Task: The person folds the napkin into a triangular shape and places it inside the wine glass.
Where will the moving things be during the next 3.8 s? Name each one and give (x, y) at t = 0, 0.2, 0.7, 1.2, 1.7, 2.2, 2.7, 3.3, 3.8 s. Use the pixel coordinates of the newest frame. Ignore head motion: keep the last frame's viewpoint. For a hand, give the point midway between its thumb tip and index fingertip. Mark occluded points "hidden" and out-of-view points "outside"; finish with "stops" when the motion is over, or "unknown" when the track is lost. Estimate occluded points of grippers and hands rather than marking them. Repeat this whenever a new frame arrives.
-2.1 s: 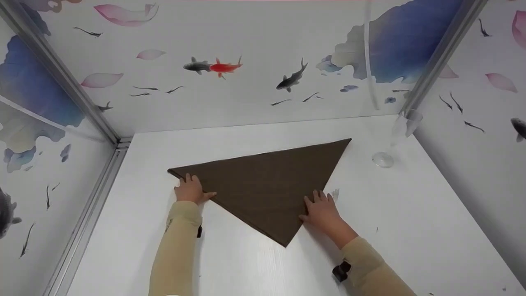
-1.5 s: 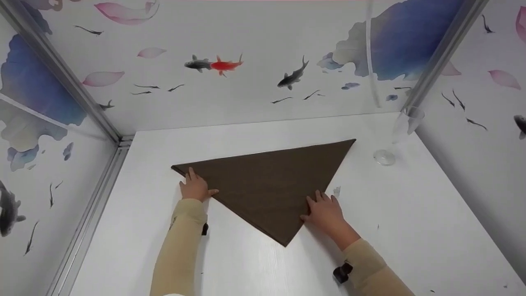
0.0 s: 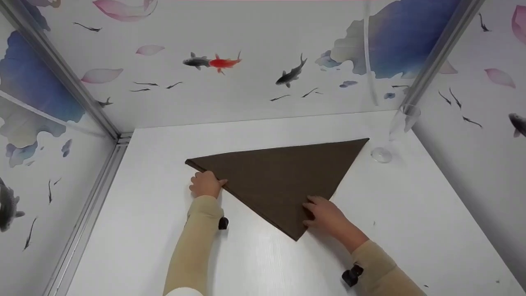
brown cloth napkin: (284, 180) (284, 180) (284, 179) (284, 180) (284, 182) (285, 182) (284, 183) (276, 177) (271, 169)
left hand: (224, 181) (222, 181) (220, 180) (218, 175) (218, 181) (240, 176) (272, 203) (262, 198) (258, 190)
right hand: (307, 214) (301, 227) (299, 235) (299, 233) (297, 238) (296, 243) (301, 224) (303, 208) (297, 199)

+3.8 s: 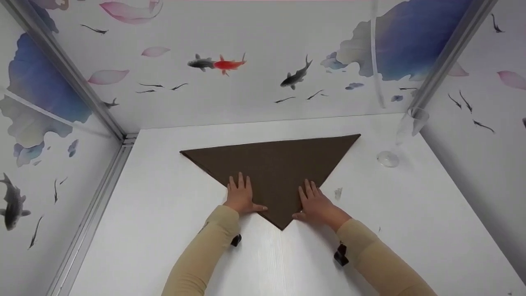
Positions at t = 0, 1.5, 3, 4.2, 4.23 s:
left hand: (261, 193) (270, 199) (277, 216) (277, 209) (277, 209)
right hand: (301, 202) (289, 210) (283, 214) stops

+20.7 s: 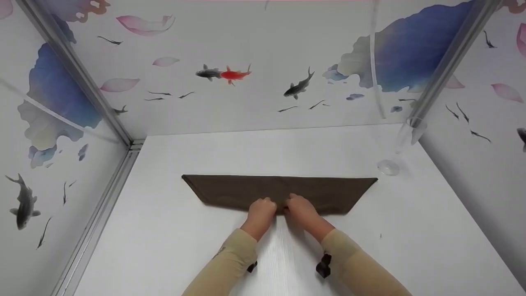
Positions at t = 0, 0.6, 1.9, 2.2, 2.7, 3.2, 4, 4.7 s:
left hand: (273, 211) (272, 210) (247, 207) (244, 205) (243, 203) (242, 209) (242, 202) (244, 202)
right hand: (288, 210) (289, 208) (318, 212) (320, 212) (323, 210) (326, 215) (327, 209) (327, 210)

